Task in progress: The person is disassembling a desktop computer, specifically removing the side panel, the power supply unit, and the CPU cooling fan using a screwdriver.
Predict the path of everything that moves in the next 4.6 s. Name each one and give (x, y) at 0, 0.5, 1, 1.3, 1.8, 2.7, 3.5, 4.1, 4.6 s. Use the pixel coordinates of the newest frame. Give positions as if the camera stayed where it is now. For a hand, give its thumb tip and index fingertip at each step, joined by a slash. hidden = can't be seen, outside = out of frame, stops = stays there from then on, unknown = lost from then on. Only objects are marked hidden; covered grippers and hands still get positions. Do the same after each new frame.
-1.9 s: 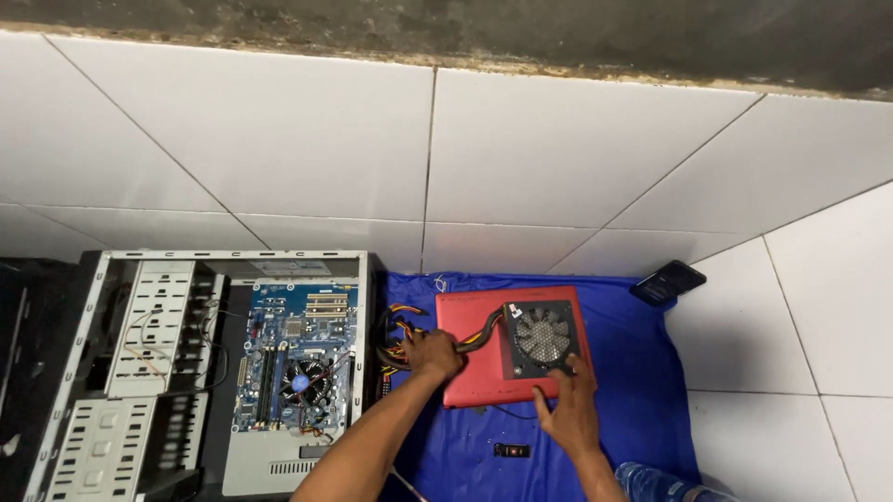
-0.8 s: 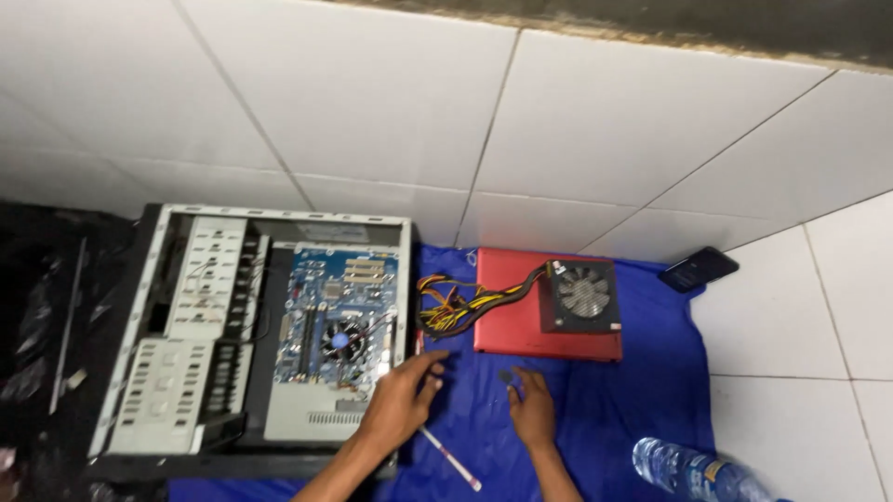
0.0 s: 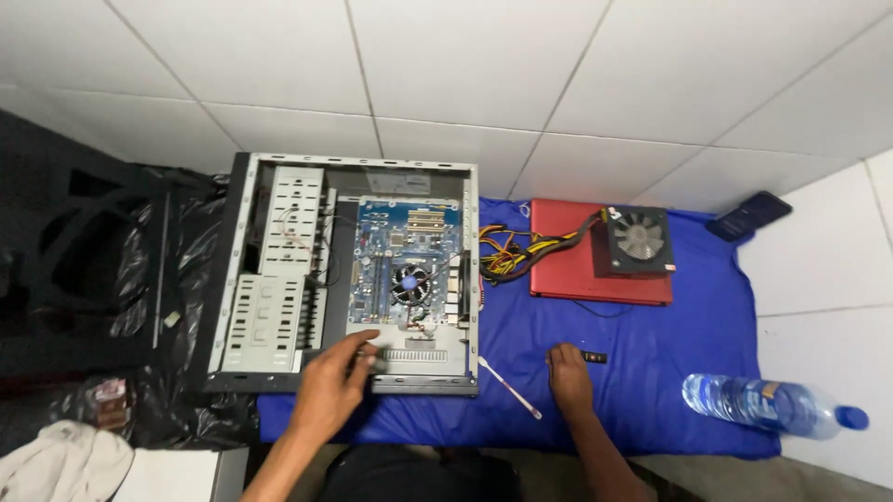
left hand: (368, 360)/(377, 332) (329, 356)/(339, 332) (338, 327)/(351, 320) (359, 317)/(362, 317) (372, 321)/(361, 315) (368, 249)/(369, 253) (386, 250)/(374, 245) (377, 280)/(376, 285) (435, 295)/(413, 303)
right hand: (548, 358)/(548, 357) (556, 374)/(549, 359) (534, 340)/(531, 327) (464, 327)/(469, 309) (442, 335)/(446, 315) (447, 335)/(448, 317) (454, 334)/(451, 326) (450, 333)/(451, 326) (441, 322)/(447, 306)

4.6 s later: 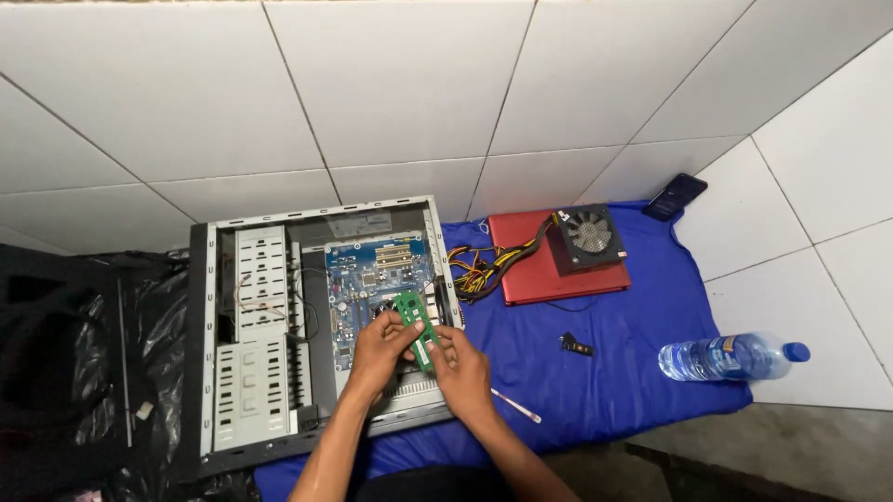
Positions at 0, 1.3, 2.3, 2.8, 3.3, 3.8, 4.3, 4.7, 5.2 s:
green RAM stick: (417, 329) (536, 284) stops
red and white handled screwdriver: hidden hidden (458, 304) (458, 304) (490, 325) (521, 327) (520, 324) (520, 320) (517, 318)
left hand: (420, 323)/(401, 335) (383, 362)/(382, 353) (391, 309)/(397, 310) (422, 342)/(421, 335) (457, 330)/(446, 318) (455, 332)/(448, 322) (454, 333)/(447, 325) (450, 336)/(442, 326) (447, 339)/(438, 329)
right hand: (430, 347)/(433, 331) (543, 297)/(547, 290) (503, 401)/(498, 395) (470, 339)/(460, 319) (497, 336)/(499, 323) (523, 329)/(522, 326) (522, 328)/(521, 324) (533, 314)/(525, 311) (526, 320)/(528, 309)

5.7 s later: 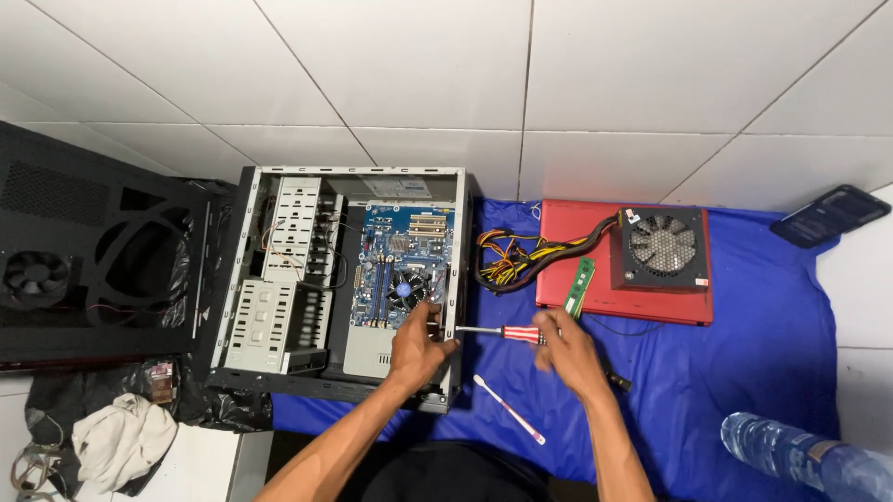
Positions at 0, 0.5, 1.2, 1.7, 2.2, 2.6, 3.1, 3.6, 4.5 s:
red and white handled screwdriver: (515, 333) (515, 339) (513, 337) (515, 343) (523, 347) (521, 354) (519, 362) (517, 370) (517, 370)
left hand: (457, 346)/(440, 313) (458, 346)/(444, 314) (457, 345)/(446, 315) (459, 344)/(445, 314) (460, 343)/(446, 314) (458, 342)/(444, 311) (458, 345)/(443, 311) (450, 320)/(445, 309) (346, 310)/(350, 299)
right hand: (533, 323)/(534, 326) (533, 330)/(525, 333) (529, 335)/(530, 331) (524, 343)/(523, 328) (527, 360)/(526, 344) (478, 337)/(475, 337) (462, 330)/(463, 322) (563, 381)/(564, 377) (532, 369)/(533, 356)

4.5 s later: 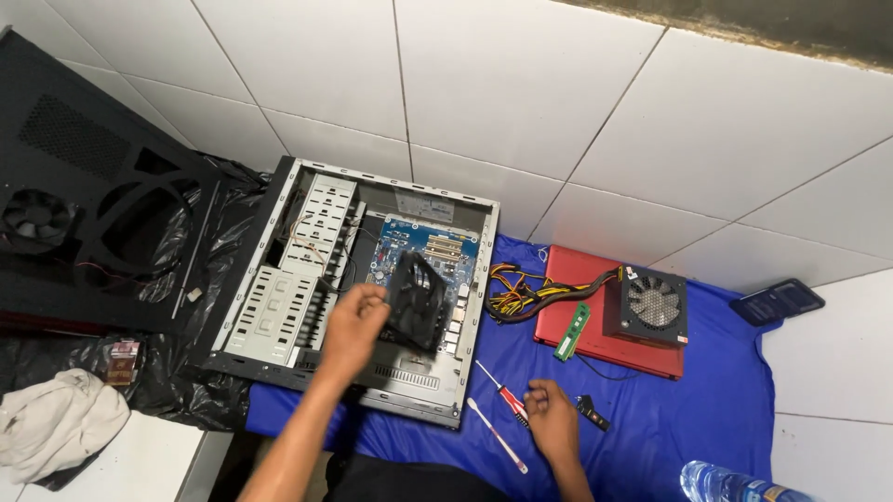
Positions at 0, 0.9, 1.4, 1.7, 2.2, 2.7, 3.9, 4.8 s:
black square case fan: (414, 301) (556, 324) (641, 288) (648, 295) stops
left hand: (384, 311)/(389, 301) (503, 333)/(512, 316) (503, 344)/(510, 329) (447, 344)/(455, 336) (373, 318)/(380, 310) (373, 324)/(379, 323) (396, 323)/(395, 317) (384, 294)/(397, 285)
right hand: (529, 397)/(530, 385) (615, 354)/(563, 319) (661, 298)/(661, 289) (669, 301)/(668, 296) (644, 338)/(658, 330) (490, 422)/(490, 411) (447, 388)/(468, 378) (445, 337)/(444, 333)

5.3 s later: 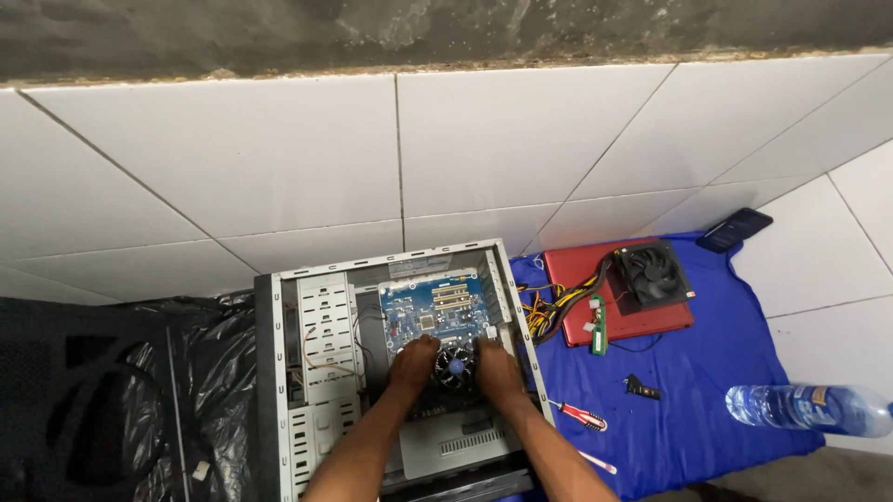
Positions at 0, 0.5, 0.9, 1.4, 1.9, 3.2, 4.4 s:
round CPU cooler with blue center: (456, 367) (457, 368) (454, 367) (455, 368) (454, 365) (450, 386) (432, 378)
left hand: (431, 352)/(432, 352) (431, 350)/(434, 350) (426, 369)/(430, 360) (442, 392)/(438, 380) (446, 392)/(439, 379) (453, 397)/(428, 391) (433, 390)/(414, 378)
right hand: (483, 356)/(477, 348) (472, 342)/(464, 346) (482, 350)/(462, 344) (475, 349)/(461, 338) (467, 341)/(461, 341) (471, 383)/(470, 354) (472, 403)/(468, 397)

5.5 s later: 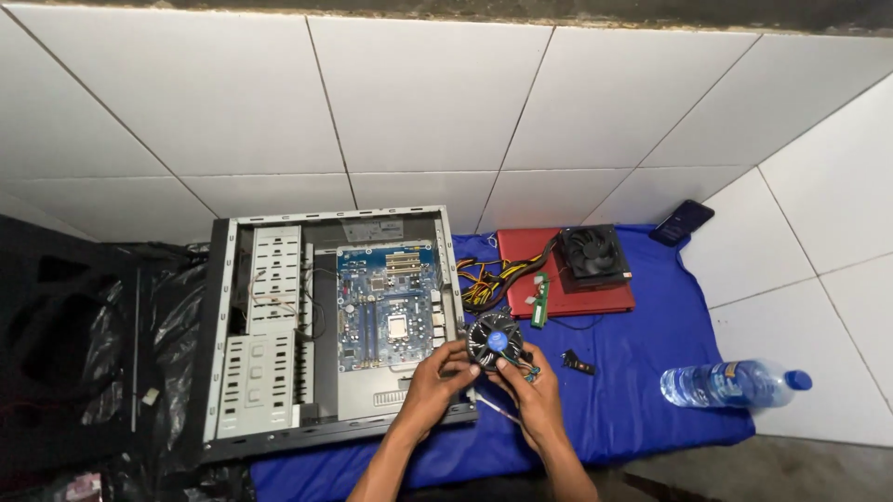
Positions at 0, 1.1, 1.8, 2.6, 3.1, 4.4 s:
red and white handled screwdriver: (510, 379) (510, 379) (507, 398) (573, 401) stops
round CPU cooler with blue center: (497, 340) (567, 349) stops
white and pink toothbrush: (497, 409) (497, 409) (507, 403) hidden hidden (532, 400)
left hand: (478, 369)/(472, 343) (432, 380)/(432, 370) (432, 385)/(434, 375) (435, 385)/(438, 376) (436, 386)/(439, 378) (320, 368)/(324, 358)
right hand: (500, 361)/(508, 344) (545, 394)/(562, 347) (520, 411)/(518, 401) (543, 381)/(536, 357) (530, 380)/(515, 367) (506, 409)/(513, 408)

